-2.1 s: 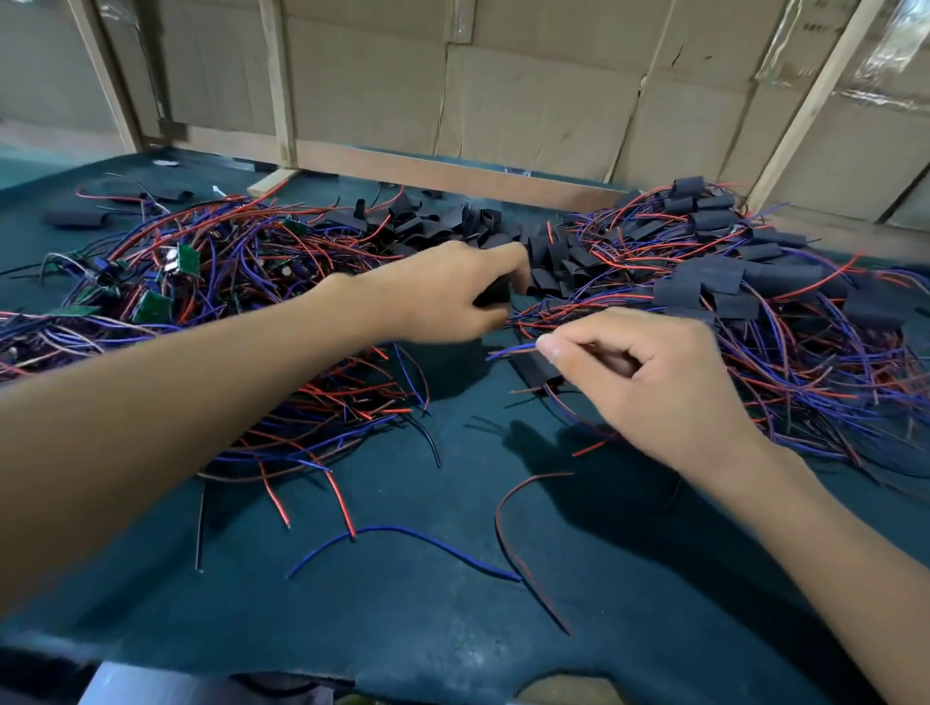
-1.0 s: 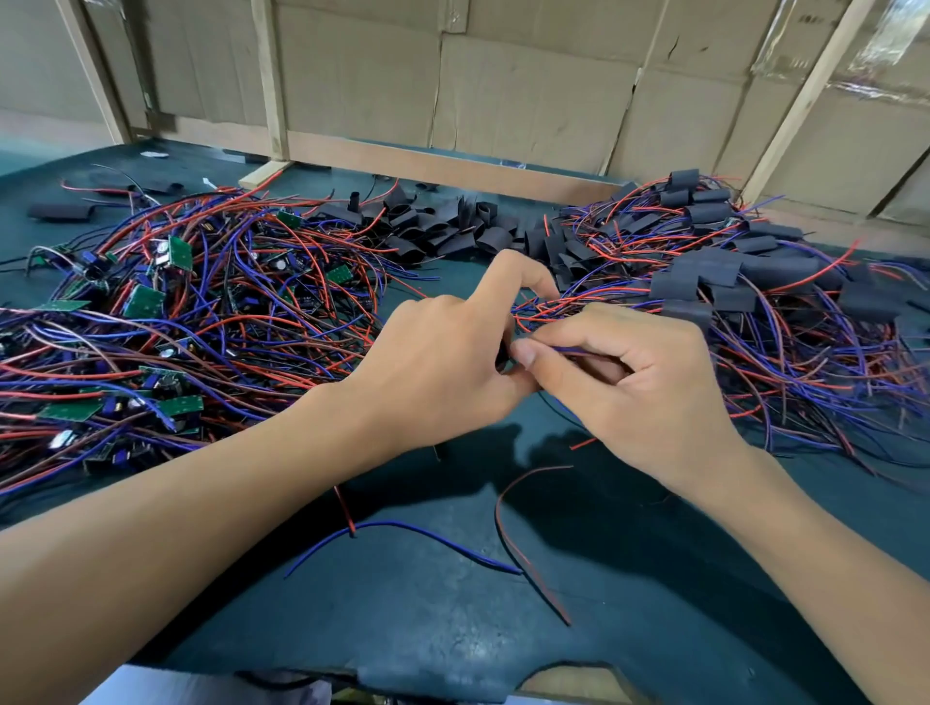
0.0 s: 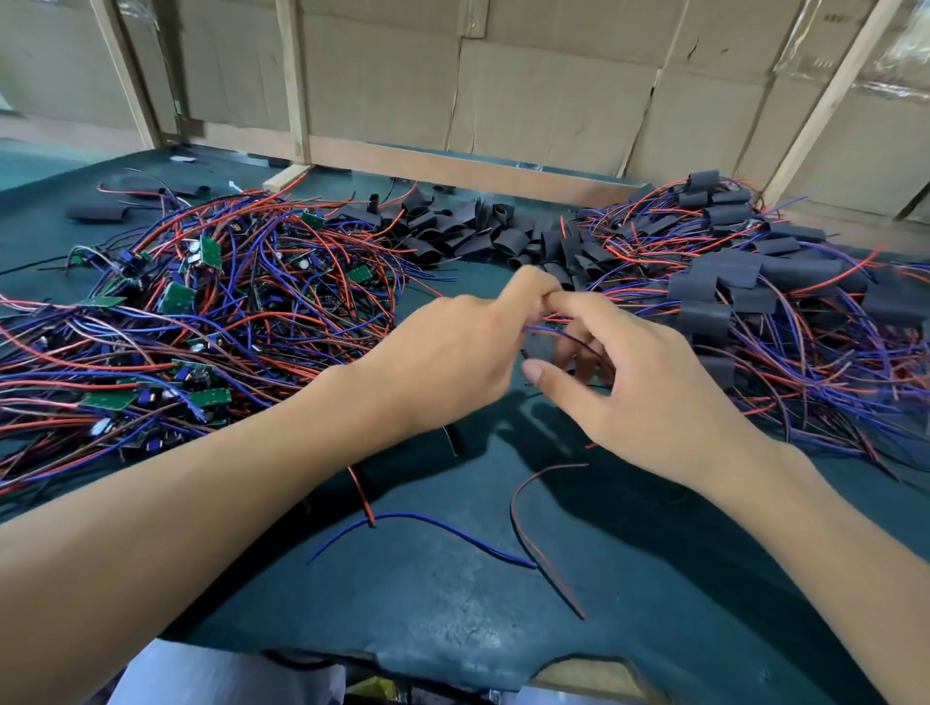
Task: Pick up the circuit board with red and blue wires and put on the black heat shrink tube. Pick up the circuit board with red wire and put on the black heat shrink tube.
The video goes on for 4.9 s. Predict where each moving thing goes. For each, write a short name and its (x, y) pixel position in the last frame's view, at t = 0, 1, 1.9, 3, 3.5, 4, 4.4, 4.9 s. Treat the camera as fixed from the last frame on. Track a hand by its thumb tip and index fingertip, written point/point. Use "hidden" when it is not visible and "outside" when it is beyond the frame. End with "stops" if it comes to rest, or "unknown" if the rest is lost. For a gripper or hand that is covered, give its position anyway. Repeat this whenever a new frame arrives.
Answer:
green circuit board with red and blue wires: (589, 356) (582, 293) (533, 361) hidden hidden hidden hidden hidden
green circuit board with red and blue wires: hidden hidden hidden hidden hidden hidden (521, 272) (585, 274)
left hand: (508, 331)/(547, 288) (465, 274)/(475, 225) (506, 346)/(559, 286) (373, 293)/(356, 259) (369, 298)/(360, 268) (398, 279)/(402, 222) (505, 276)/(533, 207) (546, 282)/(552, 265)
right hand: (534, 366)/(536, 315) (594, 305)/(591, 287) (536, 392)/(502, 341) (743, 282)/(740, 252) (582, 346)/(566, 319) (552, 373)/(537, 349) (575, 328)/(566, 290) (596, 295)/(598, 306)

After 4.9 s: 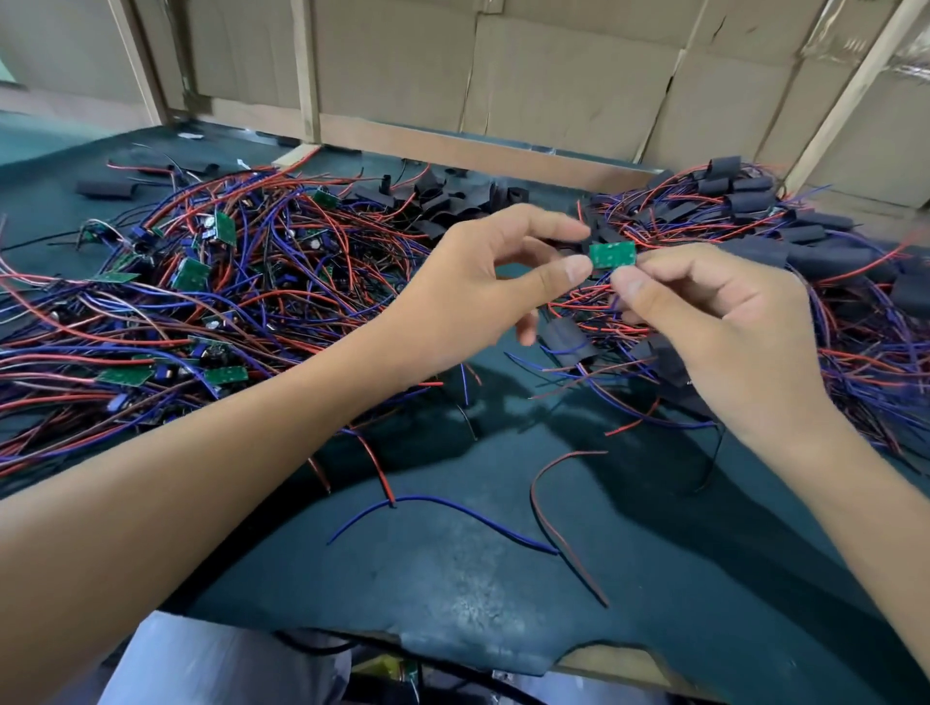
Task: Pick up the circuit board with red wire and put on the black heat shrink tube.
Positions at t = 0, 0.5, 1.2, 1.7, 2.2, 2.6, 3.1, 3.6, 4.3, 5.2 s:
green circuit board with red and blue wires: (612, 254) (633, 346) (611, 398) (610, 402) (609, 407) (642, 382) (659, 398) (654, 400) (661, 388) (581, 309)
black heat shrink tube: hidden hidden hidden hidden (487, 216) (512, 253) (526, 290) (534, 295) (538, 301) (440, 240)
left hand: (570, 263)/(575, 246) (554, 258)/(520, 275) (489, 245)/(485, 246) unknown
right hand: (623, 276)/(624, 288) (605, 315)/(590, 280) (577, 346)/(545, 335) (580, 345)/(537, 325) (581, 360)/(540, 349) (618, 255)/(584, 275) (605, 294)/(619, 340) (616, 300)/(648, 339) (622, 286)/(667, 337) (576, 342)/(584, 314)

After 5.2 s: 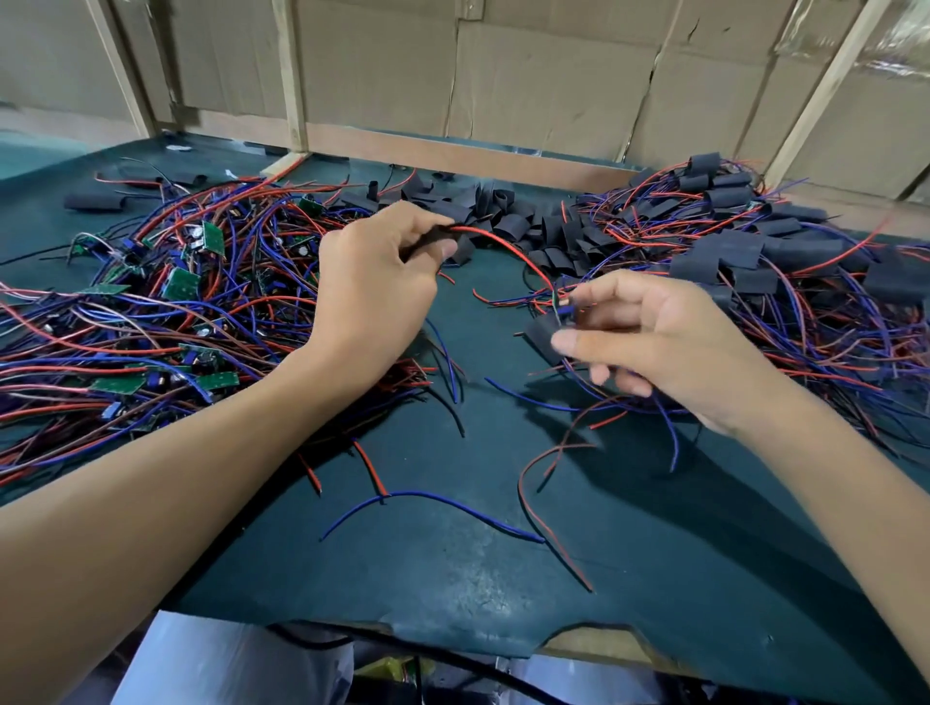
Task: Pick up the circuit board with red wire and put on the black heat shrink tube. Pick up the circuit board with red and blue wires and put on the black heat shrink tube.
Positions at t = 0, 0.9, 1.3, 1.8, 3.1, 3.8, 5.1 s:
black heat shrink tube: (424, 244) (525, 300) (537, 333) (538, 329) hidden (614, 333) (614, 333)
green circuit board with red and blue wires: hidden hidden hidden hidden (500, 282) (591, 260) (647, 249)
left hand: (450, 241)/(454, 224) (527, 313)/(533, 263) (524, 334)/(552, 304) (538, 340)/(570, 281) (514, 292)/(516, 240) (515, 307)/(538, 293) (545, 300)/(553, 336)
right hand: (558, 338)/(566, 311) (572, 296)/(573, 343) (548, 337)/(554, 367) (550, 329)/(541, 325) (597, 294)/(583, 291) (643, 239)/(622, 246) (581, 282)/(560, 283)

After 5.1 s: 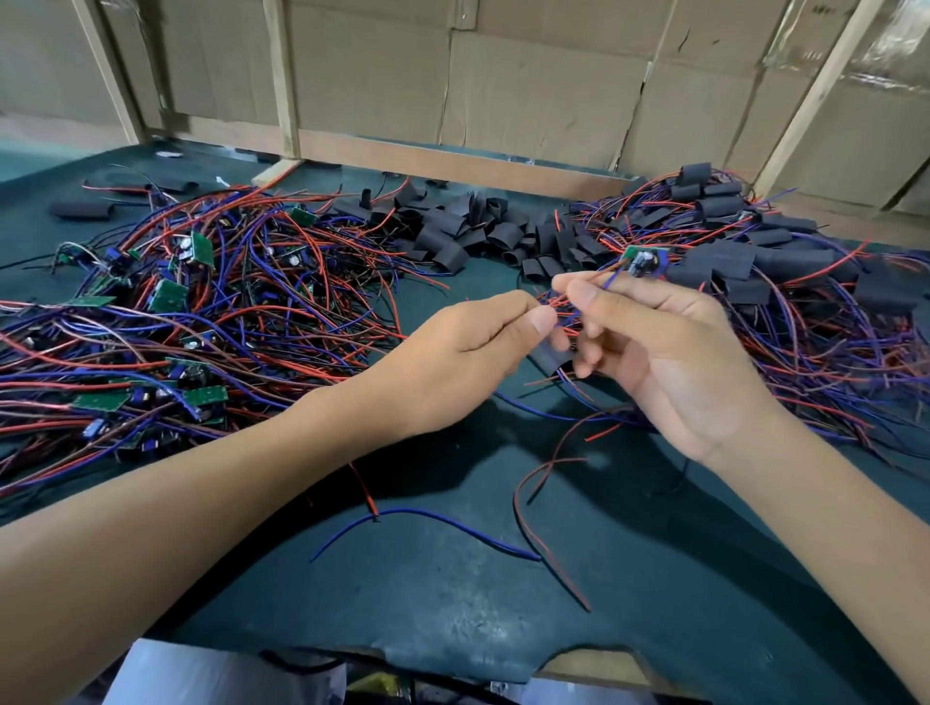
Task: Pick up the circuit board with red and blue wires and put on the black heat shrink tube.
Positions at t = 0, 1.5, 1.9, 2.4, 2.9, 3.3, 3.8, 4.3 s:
green circuit board with red and blue wires: (642, 262) (741, 379) (787, 392) (786, 420) (784, 403) (737, 307) (650, 282) (559, 310)
black heat shrink tube: hidden hidden (495, 271) (562, 332) (548, 338) (499, 295) (497, 285) (528, 298)
left hand: (541, 312)/(548, 348) (493, 289)/(475, 289) (504, 302)/(518, 255) (556, 349)/(572, 301) (553, 338)/(569, 307) (508, 286)/(525, 271) (505, 295)/(512, 255) (526, 311)/(538, 260)
right hand: (577, 294)/(555, 295) (529, 346)/(562, 348) (576, 327)/(595, 318) (613, 313)/(626, 308) (583, 325)/(603, 316) (587, 299)/(585, 258) (641, 267)/(623, 262) (575, 291)/(568, 295)

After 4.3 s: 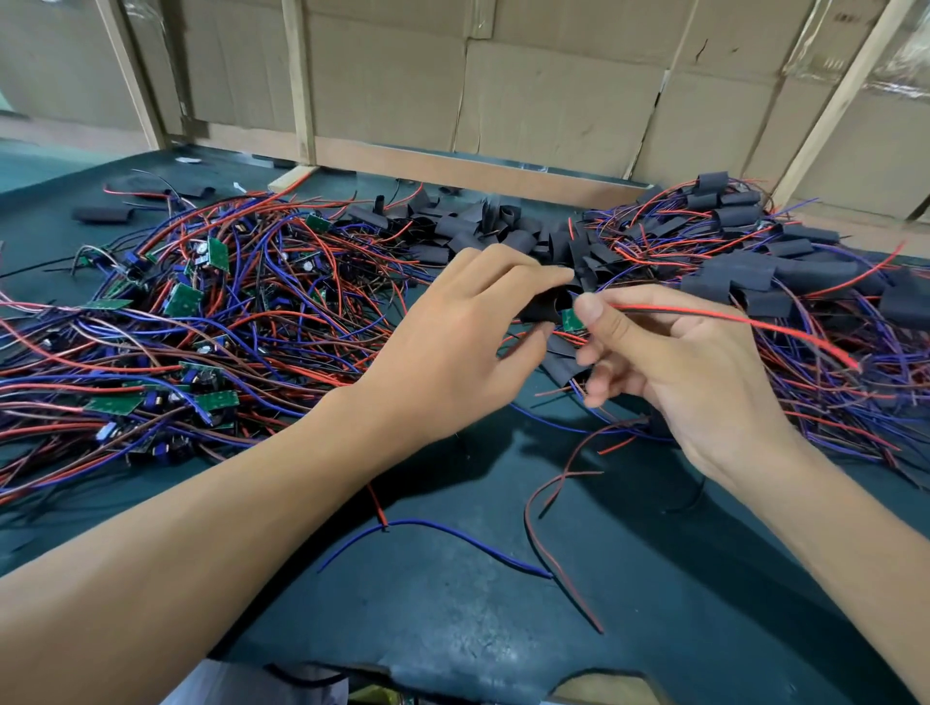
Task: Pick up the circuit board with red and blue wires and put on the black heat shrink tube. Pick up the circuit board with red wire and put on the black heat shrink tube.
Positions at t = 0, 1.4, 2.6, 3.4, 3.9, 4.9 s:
black heat shrink tube: (541, 307) (562, 313) (646, 296) (619, 321) stops
green circuit board with red and blue wires: hidden hidden hidden hidden (426, 327) (557, 317)
left hand: (538, 320)/(552, 269) (550, 329)/(570, 278) (405, 307)/(399, 274) (415, 318)/(465, 300) (570, 357)/(591, 357) (535, 333)/(520, 308)
right hand: (590, 300)/(582, 305) (584, 318)/(594, 306) (675, 276)/(707, 258) (616, 298)/(636, 285) (559, 387)/(551, 337) (659, 261)/(661, 251)

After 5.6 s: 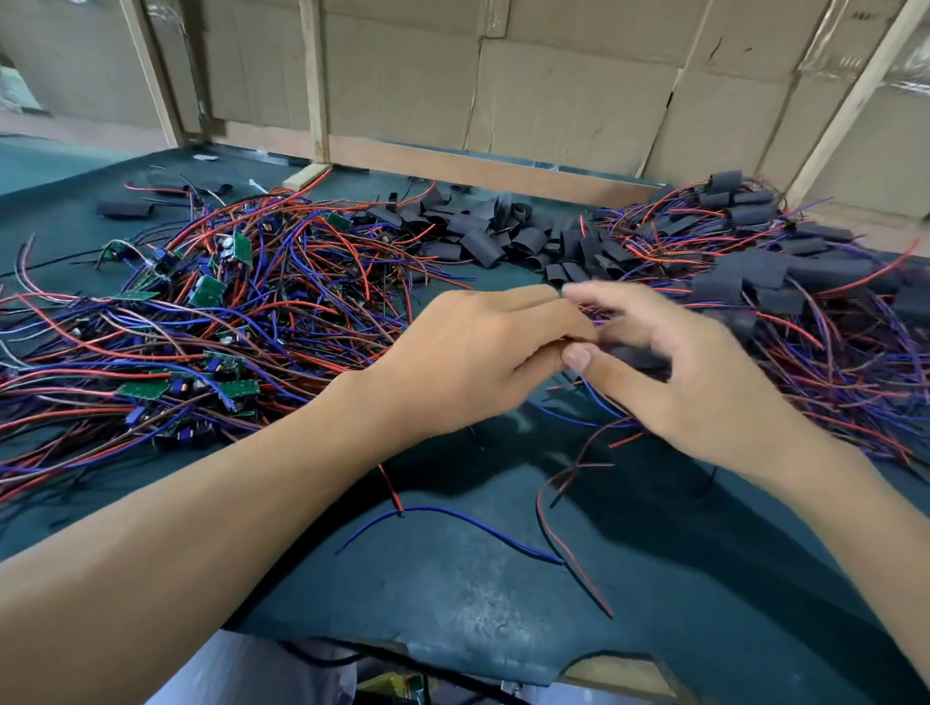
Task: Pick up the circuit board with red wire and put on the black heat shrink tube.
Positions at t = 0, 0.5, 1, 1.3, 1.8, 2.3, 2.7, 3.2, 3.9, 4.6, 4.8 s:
green circuit board with red and blue wires: (579, 306) (586, 302) (616, 357) hidden hidden hidden hidden hidden hidden hidden hidden
black heat shrink tube: hidden hidden hidden hidden hidden hidden (558, 292) (580, 309) (598, 297) (531, 248) (564, 277)
left hand: (568, 336)/(578, 331) (528, 255)/(528, 250) (549, 289)/(541, 290) (568, 312)/(573, 292) (499, 234)/(507, 231) (462, 253)/(471, 242) (565, 317)/(560, 300) (582, 327)/(578, 303) (584, 318)/(584, 284) (527, 267)/(526, 273) (558, 302)/(556, 268)
right hand: (567, 354)/(560, 306) (619, 318)/(610, 313) (624, 303)/(608, 271) (595, 327)/(564, 327) (575, 339)/(556, 340) (561, 354)/(554, 357) (648, 270)/(629, 281) (645, 284)/(631, 289) (649, 283)/(649, 259) (631, 306)/(607, 274) (661, 265)/(637, 243)

